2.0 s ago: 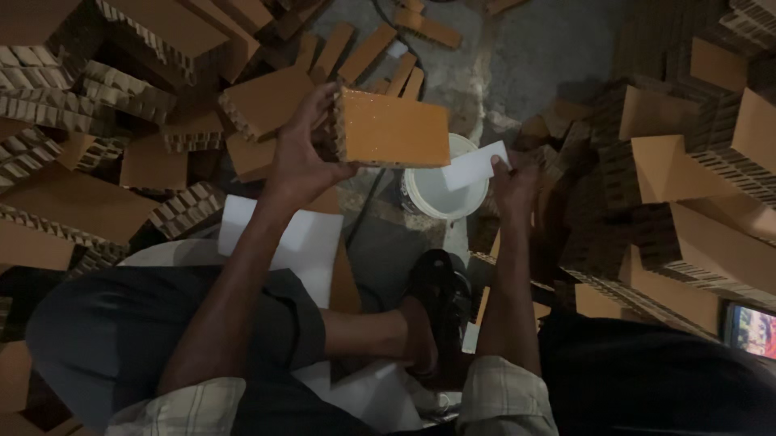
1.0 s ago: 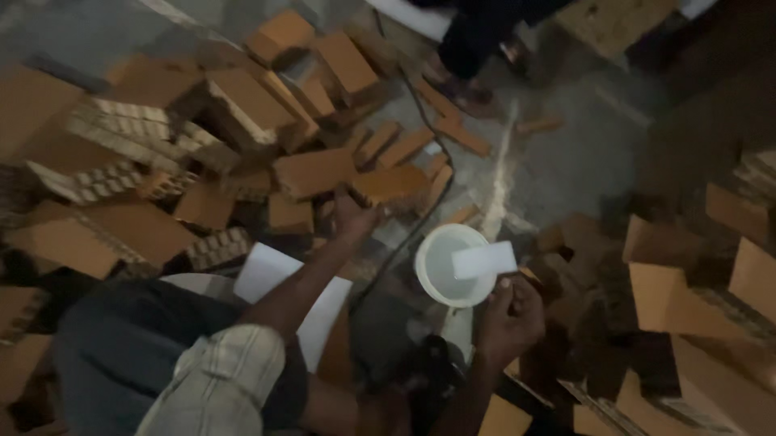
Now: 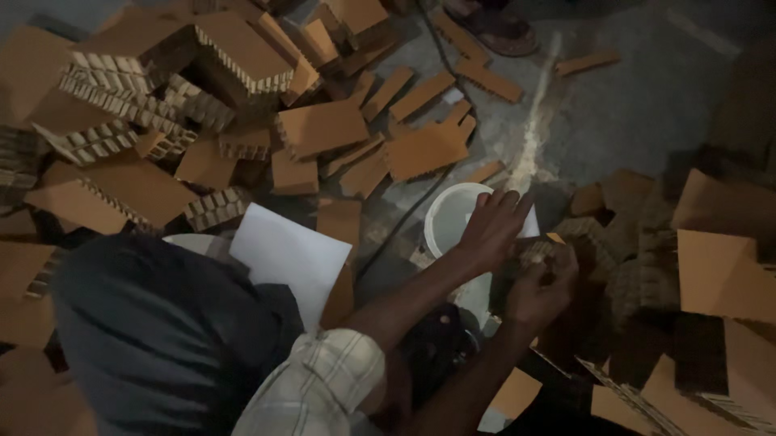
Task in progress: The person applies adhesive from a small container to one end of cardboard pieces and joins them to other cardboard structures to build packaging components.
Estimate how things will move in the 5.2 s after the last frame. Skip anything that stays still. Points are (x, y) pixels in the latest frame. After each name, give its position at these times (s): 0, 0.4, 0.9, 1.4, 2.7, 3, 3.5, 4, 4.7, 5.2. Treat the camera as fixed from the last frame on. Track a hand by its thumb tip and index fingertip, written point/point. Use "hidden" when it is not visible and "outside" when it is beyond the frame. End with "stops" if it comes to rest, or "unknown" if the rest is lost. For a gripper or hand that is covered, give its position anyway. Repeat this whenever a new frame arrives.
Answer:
small white foam applicator: (517, 222) (480, 206) (473, 206) (466, 214) (498, 215) (504, 209) (498, 233) (499, 236) (512, 243) (518, 234)
honeycomb cardboard block: (217, 210) (217, 210) (217, 210) (217, 210) (217, 210) (247, 192) (252, 160) (403, 203) (419, 193) (420, 196)
left hand: (510, 239)/(530, 194) (496, 216)/(493, 172) (478, 214)/(462, 187) (460, 216)/(450, 192) (297, 143)/(287, 129) (289, 172)/(286, 172) (270, 149)/(267, 140) (391, 195)/(394, 170) (394, 221)/(390, 149) (395, 224)/(398, 150)
right hand: (542, 262)/(566, 246) (546, 260)/(562, 249) (527, 257)/(532, 251) (537, 270)/(548, 272) (492, 212)/(540, 196) (489, 210)/(521, 205) (502, 229)/(516, 224) (504, 232)/(522, 225) (523, 248)/(526, 251) (536, 240)/(533, 238)

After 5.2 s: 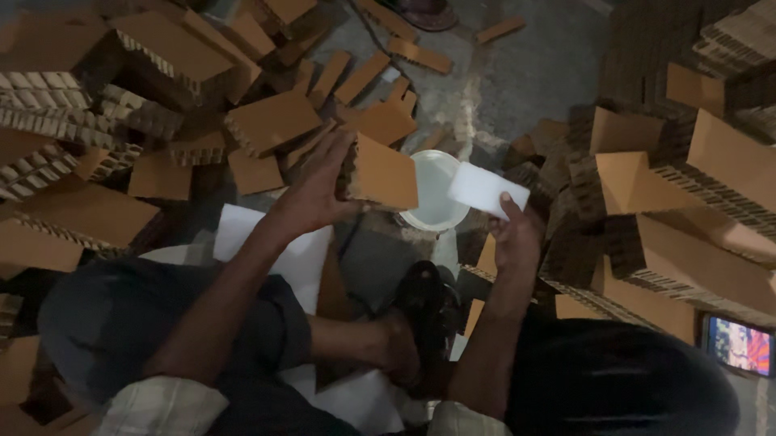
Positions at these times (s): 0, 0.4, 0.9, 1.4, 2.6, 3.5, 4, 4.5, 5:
small white foam applicator: (489, 191) (441, 181) (427, 158) (461, 172) (450, 164) (423, 149) (429, 153) (442, 168) (444, 175)
left hand: (363, 206)/(350, 129) (363, 201)/(362, 132) (361, 205)/(365, 135) (356, 194)/(352, 127) (356, 205)/(357, 131) (364, 198)/(361, 134) (364, 203)/(360, 133) (363, 199)/(359, 127) (366, 194)/(358, 125)
right hand: (507, 193)/(504, 191) (444, 176)/(459, 170) (431, 161)/(445, 149) (462, 171)/(477, 160) (453, 176)/(466, 165) (425, 150)/(441, 143) (429, 151)/(441, 152) (445, 167)/(459, 162) (442, 171)/(469, 165)

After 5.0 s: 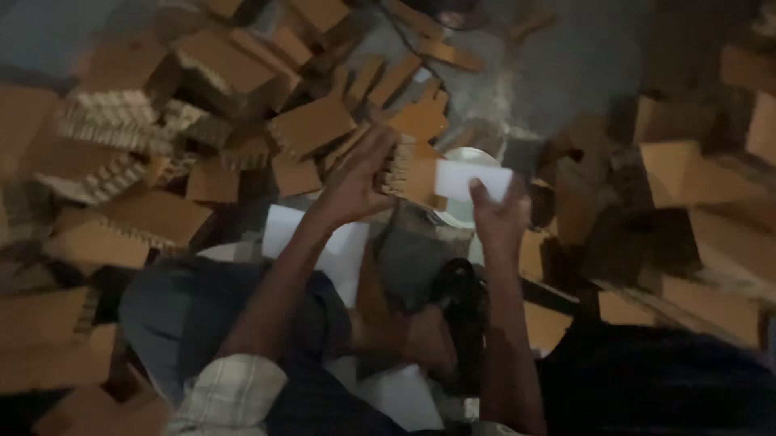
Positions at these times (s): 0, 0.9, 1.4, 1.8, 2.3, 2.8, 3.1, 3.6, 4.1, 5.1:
small white foam applicator: (473, 183) (460, 199) (451, 191) (449, 198) (433, 180) (460, 199) (443, 154) (472, 162) (479, 171) (494, 203)
left hand: (396, 198)/(394, 131) (394, 193)/(393, 118) (393, 192)/(394, 125) (396, 190)/(385, 116) (394, 195)/(392, 125) (391, 197)/(390, 125) (393, 197)/(392, 127) (388, 194)/(387, 124) (390, 196)/(381, 128) (393, 198)/(378, 125)
right hand: (471, 179)/(497, 175) (462, 208)/(478, 193) (455, 204)/(475, 189) (461, 214)/(470, 195) (450, 199)/(456, 181) (467, 207)/(476, 192) (457, 164)/(470, 142) (473, 161)/(494, 149) (481, 174)/(502, 167) (495, 207)/(508, 197)

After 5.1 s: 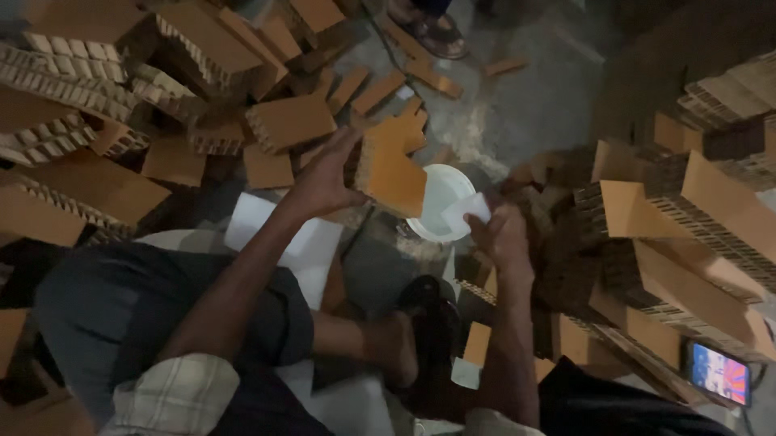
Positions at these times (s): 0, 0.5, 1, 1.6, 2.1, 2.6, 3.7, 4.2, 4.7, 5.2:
small white foam applicator: (467, 213) (477, 215) (463, 193) (442, 202) (453, 205) (436, 201) (452, 191) (441, 184) (454, 199) (427, 178)
left hand: (369, 201)/(359, 127) (369, 198)/(364, 134) (374, 202)/(363, 124) (376, 200)/(357, 123) (372, 192)/(354, 124) (377, 199)/(355, 134) (381, 210)/(353, 151) (374, 216)/(354, 149) (375, 210)/(362, 147) (377, 204)/(375, 149)
right hand: (468, 217)/(480, 209) (478, 215)/(481, 194) (468, 197)/(478, 187) (444, 207)/(457, 189) (456, 215)/(468, 203) (441, 210)/(452, 195) (452, 193)/(467, 188) (441, 189)/(455, 178) (455, 197)/(470, 193) (433, 179)/(442, 167)

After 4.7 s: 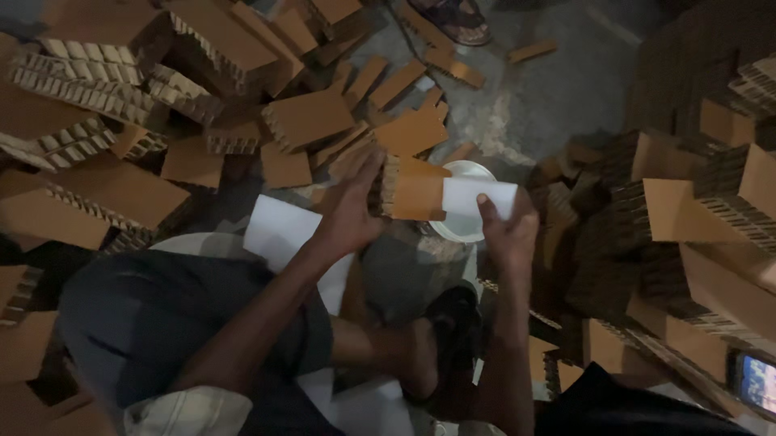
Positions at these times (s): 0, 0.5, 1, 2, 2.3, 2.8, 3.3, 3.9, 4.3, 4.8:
small white foam applicator: (479, 197) (449, 180) (473, 210) (539, 200) (530, 204) (514, 204) (519, 168) (552, 91) (566, 122) (570, 135)
honeycomb cardboard block: (412, 189) (413, 199) (408, 184) (343, 98) (393, 64) (400, 69) stops
left hand: (394, 213)/(378, 148) (396, 208)/(392, 150) (395, 203)/(387, 140) (341, 126)/(304, 100) (395, 76)/(373, 60) (366, 180)/(364, 157) (220, 102)/(236, 139) (310, 186)/(299, 178) (299, 215)/(301, 184) (306, 241)/(308, 215)
right hand: (480, 196)/(496, 190) (455, 181)/(465, 166) (478, 215)/(490, 201) (548, 210)/(548, 205) (537, 212)/(543, 209) (519, 210)/(529, 207) (524, 174)/(533, 172) (566, 91)/(582, 45) (573, 129)/(581, 103) (579, 148)/(591, 126)

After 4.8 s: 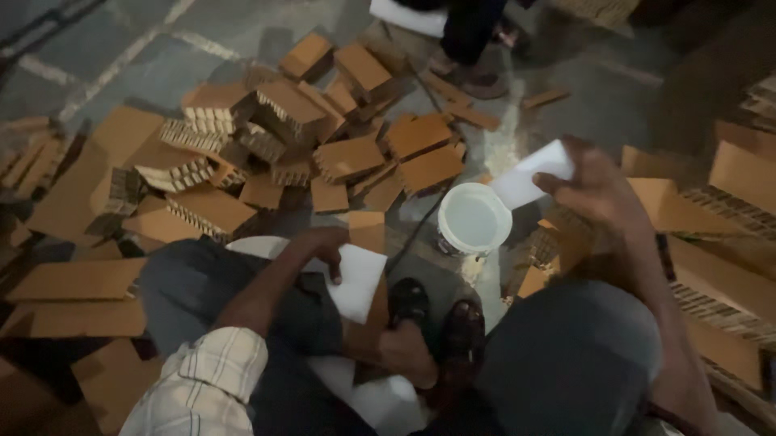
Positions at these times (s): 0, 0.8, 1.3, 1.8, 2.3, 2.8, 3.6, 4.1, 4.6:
small white foam applicator: (532, 174) (531, 181) (507, 200) (503, 200) (506, 196) (510, 224) (502, 232) (508, 224) (522, 223)
honeycomb cardboard block: (366, 230) (366, 230) (366, 230) (366, 230) (356, 222) (341, 169) (379, 189) (383, 173) (404, 187)
left hand: (334, 284)/(338, 262) (357, 244)/(354, 234) (385, 255)/(357, 229) (383, 253)/(356, 204) (356, 209)/(346, 204) (334, 167)/(310, 151) (361, 193)/(366, 168) (394, 219)/(387, 171) (405, 233)/(394, 185)
right hand: (540, 183)/(551, 166) (574, 198)/(579, 159) (513, 202)/(519, 189) (508, 205)/(514, 194) (509, 204)/(523, 189) (512, 234)/(523, 216) (507, 241)/(515, 226) (506, 236)/(516, 221) (531, 222)/(534, 222)

